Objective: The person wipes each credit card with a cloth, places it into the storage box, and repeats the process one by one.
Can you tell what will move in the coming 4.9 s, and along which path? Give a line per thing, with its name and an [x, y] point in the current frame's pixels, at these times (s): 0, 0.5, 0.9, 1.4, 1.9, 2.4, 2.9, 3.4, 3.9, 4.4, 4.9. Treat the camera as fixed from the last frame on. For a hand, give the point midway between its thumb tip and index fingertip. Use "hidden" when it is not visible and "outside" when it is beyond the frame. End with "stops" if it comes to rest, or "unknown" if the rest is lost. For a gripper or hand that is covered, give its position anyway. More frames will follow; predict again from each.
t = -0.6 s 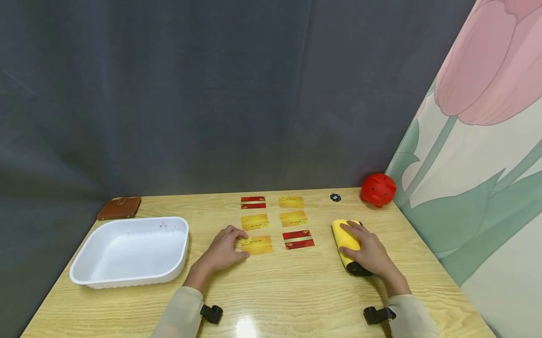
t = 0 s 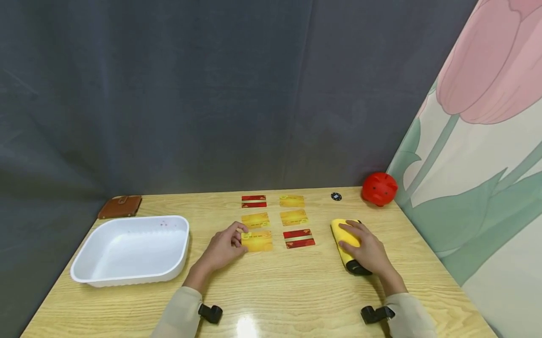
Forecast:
yellow credit card: [257, 241] [256, 240] [256, 239] [258, 224] [258, 220] [251, 222] [256, 219] [246, 220] [260, 225] [263, 221] [261, 221]
folded yellow cloth with black edge: [350, 246] [350, 246] [351, 246] [339, 229] [287, 228] [276, 231] [282, 227] [272, 235] [288, 226] [302, 219] [305, 218]
left hand: [254, 241] [254, 238] [254, 240] [255, 227] [256, 222] [257, 221] [257, 220] [254, 218] [256, 225] [258, 225] [254, 222]
right hand: [346, 234] [348, 234] [350, 233] [338, 214] [285, 218] [272, 224] [278, 220] [267, 229] [285, 218] [300, 209] [302, 208]

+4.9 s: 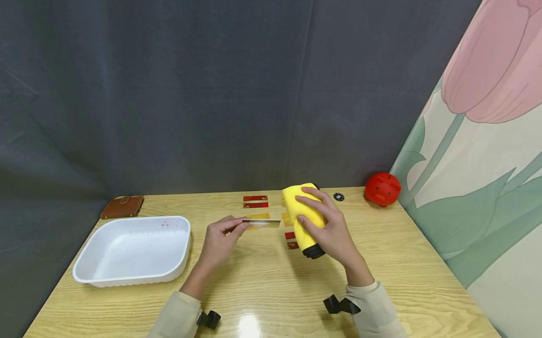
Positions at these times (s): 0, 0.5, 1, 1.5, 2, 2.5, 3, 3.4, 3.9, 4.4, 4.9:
yellow credit card: [262, 222] [259, 221] [257, 219] [249, 220] [252, 221] [260, 218] [252, 214] [213, 205] [168, 210] [158, 225] [158, 237]
folded yellow cloth with black edge: [306, 220] [306, 220] [291, 228] [275, 235] [278, 232] [312, 216] [324, 214] [324, 214] [332, 213] [340, 212] [341, 213]
left hand: [255, 223] [252, 216] [255, 219] [256, 220] [258, 221] [255, 219] [245, 214] [206, 208] [160, 212] [151, 224] [151, 233]
right hand: [304, 209] [304, 209] [287, 218] [270, 229] [275, 225] [309, 206] [321, 203] [321, 202] [330, 201] [337, 200] [339, 201]

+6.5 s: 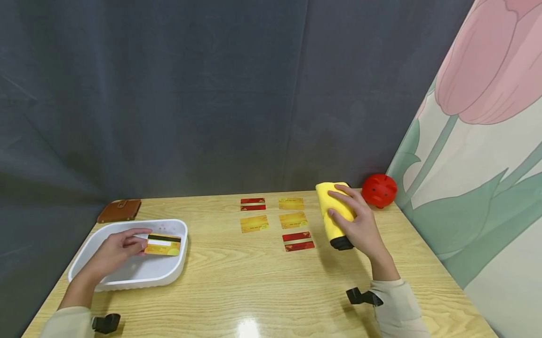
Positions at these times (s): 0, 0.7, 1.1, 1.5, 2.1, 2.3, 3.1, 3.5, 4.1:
folded yellow cloth with black edge: [337, 215] [336, 216] [338, 215] [339, 215] [345, 213] [346, 212] [366, 208] [373, 207] [374, 208]
left hand: [155, 238] [155, 239] [156, 240] [176, 227] [220, 226] [241, 228] [291, 235] [295, 241] [295, 243]
right hand: [335, 203] [334, 204] [335, 203] [337, 203] [343, 201] [345, 201] [365, 196] [375, 194] [375, 194]

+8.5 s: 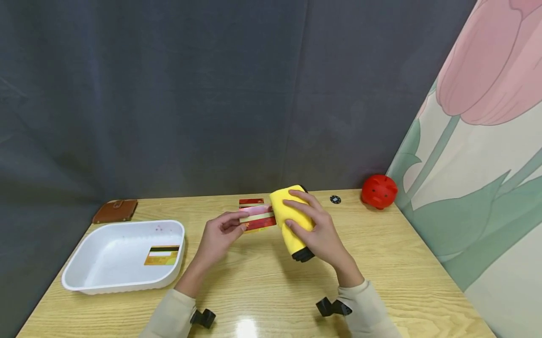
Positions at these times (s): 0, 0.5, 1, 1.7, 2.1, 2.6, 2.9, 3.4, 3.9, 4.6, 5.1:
red credit card: [257, 218] [256, 218] [252, 218] [253, 214] [253, 215] [246, 219] [250, 218] [256, 212] [224, 210] [154, 219] [156, 237]
folded yellow cloth with black edge: [293, 223] [300, 220] [300, 219] [299, 221] [286, 227] [272, 236] [277, 231] [307, 217] [319, 214] stops
left hand: [253, 221] [251, 220] [246, 218] [247, 216] [250, 216] [255, 218] [255, 217] [249, 214] [216, 212] [145, 219] [149, 233]
right hand: [290, 213] [298, 209] [299, 209] [297, 210] [282, 218] [267, 228] [274, 223] [304, 206] [317, 202] stops

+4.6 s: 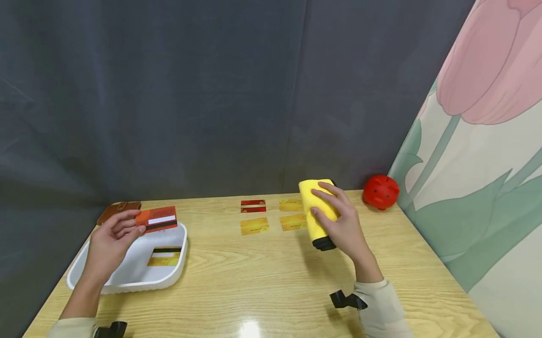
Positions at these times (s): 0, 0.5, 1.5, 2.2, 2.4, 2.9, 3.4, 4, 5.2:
red credit card: [157, 220] [159, 237] [164, 243] [165, 243] [166, 245] [165, 252] stops
folded yellow cloth with black edge: [320, 214] [319, 215] [319, 215] [320, 214] [319, 214] [322, 213] [326, 212] [331, 210] [332, 211]
left hand: [148, 220] [152, 234] [156, 235] [159, 237] [158, 237] [155, 243] [186, 222] [249, 210] [253, 223]
right hand: [318, 202] [317, 202] [317, 203] [318, 202] [318, 202] [320, 202] [325, 200] [330, 198] [331, 198]

